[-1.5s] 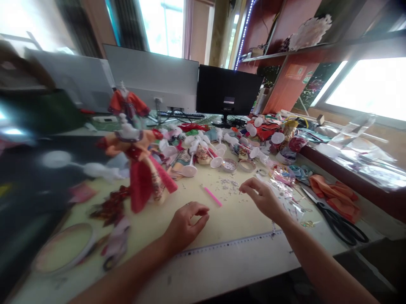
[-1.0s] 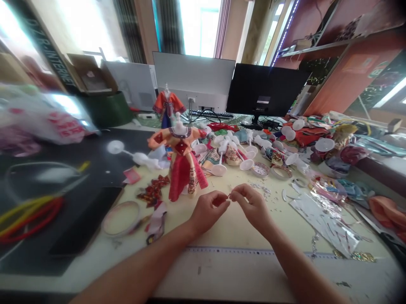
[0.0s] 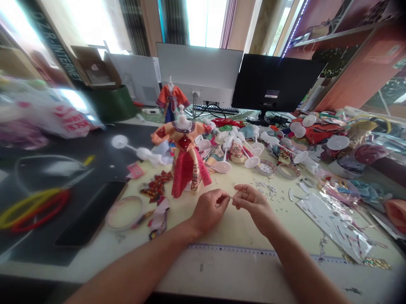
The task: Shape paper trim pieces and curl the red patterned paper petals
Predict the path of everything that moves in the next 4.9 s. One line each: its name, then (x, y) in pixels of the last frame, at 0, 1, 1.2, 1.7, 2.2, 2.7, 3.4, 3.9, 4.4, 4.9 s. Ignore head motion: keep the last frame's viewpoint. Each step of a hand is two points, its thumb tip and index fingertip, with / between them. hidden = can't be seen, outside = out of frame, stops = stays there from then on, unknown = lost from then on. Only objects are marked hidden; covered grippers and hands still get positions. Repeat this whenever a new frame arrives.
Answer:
small thin trim strip: (231, 198) (223, 189) (223, 190) (224, 190) (225, 191) (225, 192) stops
left hand: (228, 198)/(231, 202) (224, 191)/(224, 193) (224, 191)/(225, 194) (224, 192)/(225, 194) (224, 192)/(226, 194) (225, 193)/(227, 196) stops
right hand: (236, 197)/(235, 189) (256, 197)/(252, 194) (255, 197)/(251, 194) (254, 195)/(250, 193) (254, 200)/(251, 196) (253, 199)/(249, 196) (254, 198)/(251, 196) (253, 198)/(252, 194) (259, 190)/(258, 189) (252, 192)/(251, 189)

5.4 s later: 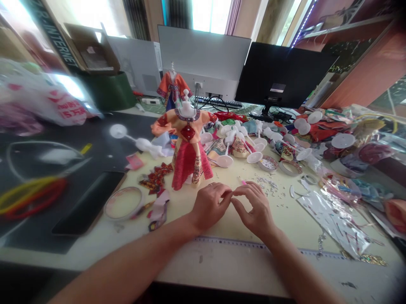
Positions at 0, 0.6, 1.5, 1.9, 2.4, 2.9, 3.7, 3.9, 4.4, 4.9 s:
left hand: (231, 193)/(232, 195) (233, 195)/(233, 198) (231, 195)/(231, 198) (232, 194)/(231, 198) (232, 195)/(232, 199) (232, 196)/(234, 187) (233, 192)/(235, 195) stops
right hand: (234, 198)/(235, 198) (240, 194)/(237, 197) (238, 195)/(238, 194) (239, 194)/(238, 194) (240, 194)/(238, 195) (242, 193)/(238, 195) (240, 194)/(237, 196) (241, 192)/(239, 195) (238, 195)/(236, 196) (235, 195)/(236, 197)

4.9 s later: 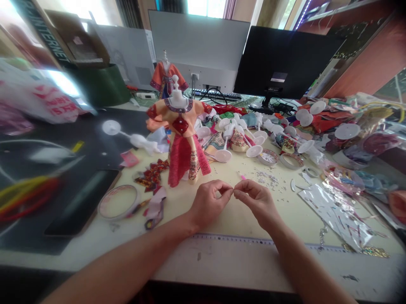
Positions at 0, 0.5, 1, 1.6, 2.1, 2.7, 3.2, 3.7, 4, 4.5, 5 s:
right hand: (234, 190)/(235, 193) (234, 192)/(235, 193) (236, 193)/(237, 196) (239, 190)/(238, 193) (239, 192)/(239, 193) (240, 192)/(240, 195) (241, 193)/(241, 198) (243, 191)/(241, 195) (240, 191)/(237, 191) (239, 192)/(238, 195) (237, 192)/(237, 196)

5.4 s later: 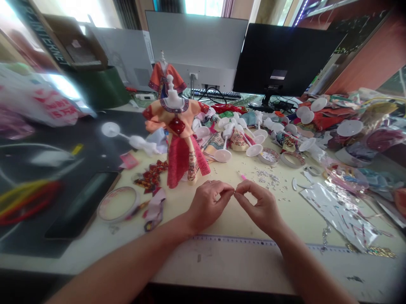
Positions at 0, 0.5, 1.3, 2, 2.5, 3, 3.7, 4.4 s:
small thin trim strip: (235, 191) (235, 190) (236, 192) (236, 190) (234, 190) (234, 190) (235, 186) (222, 184)
left hand: (233, 191)/(235, 193) (234, 191)/(236, 192) (232, 192)/(235, 195) (233, 192)/(234, 195) (233, 193)/(235, 193) (234, 192)/(237, 194) (236, 197)/(232, 173) (222, 202)/(218, 187)
right hand: (237, 192)/(238, 197) (238, 192)/(238, 195) (241, 193)/(240, 198) (241, 191)/(241, 196) (239, 191)/(236, 194) (240, 191)/(239, 197) (243, 189)/(244, 195) (231, 184)/(232, 191)

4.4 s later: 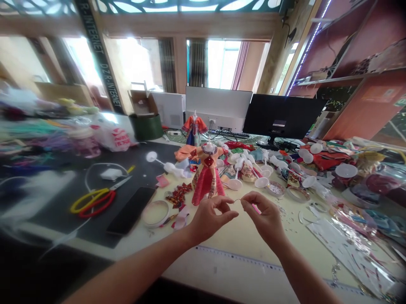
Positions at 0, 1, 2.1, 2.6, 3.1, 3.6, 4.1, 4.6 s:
small thin trim strip: (237, 200) (221, 187) (208, 144) stops
left hand: (238, 213)/(234, 203) (216, 191)/(218, 192) (204, 146)/(204, 150) (204, 146)/(204, 149) (204, 146)/(204, 149) (204, 145)/(205, 149) (206, 145)/(208, 148) (205, 145)/(208, 145)
right hand: (244, 200)/(244, 206) (226, 187)/(227, 191) (214, 146)/(213, 148) stops

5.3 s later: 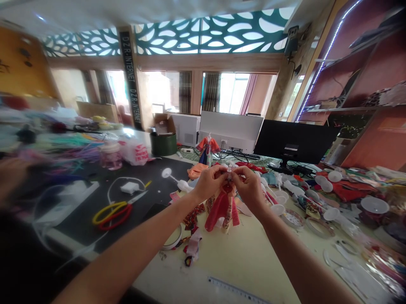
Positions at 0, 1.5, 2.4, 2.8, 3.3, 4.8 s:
left hand: (229, 173)/(229, 171) (228, 174)/(230, 172) (227, 173)/(224, 163) (226, 178)/(221, 169) (207, 196)/(198, 185) (285, 271)/(282, 247)
right hand: (234, 174)/(232, 175) (234, 174)/(229, 173) (234, 239)/(227, 230) (249, 238)/(247, 227) (284, 246)/(280, 250) (287, 248)/(288, 259)

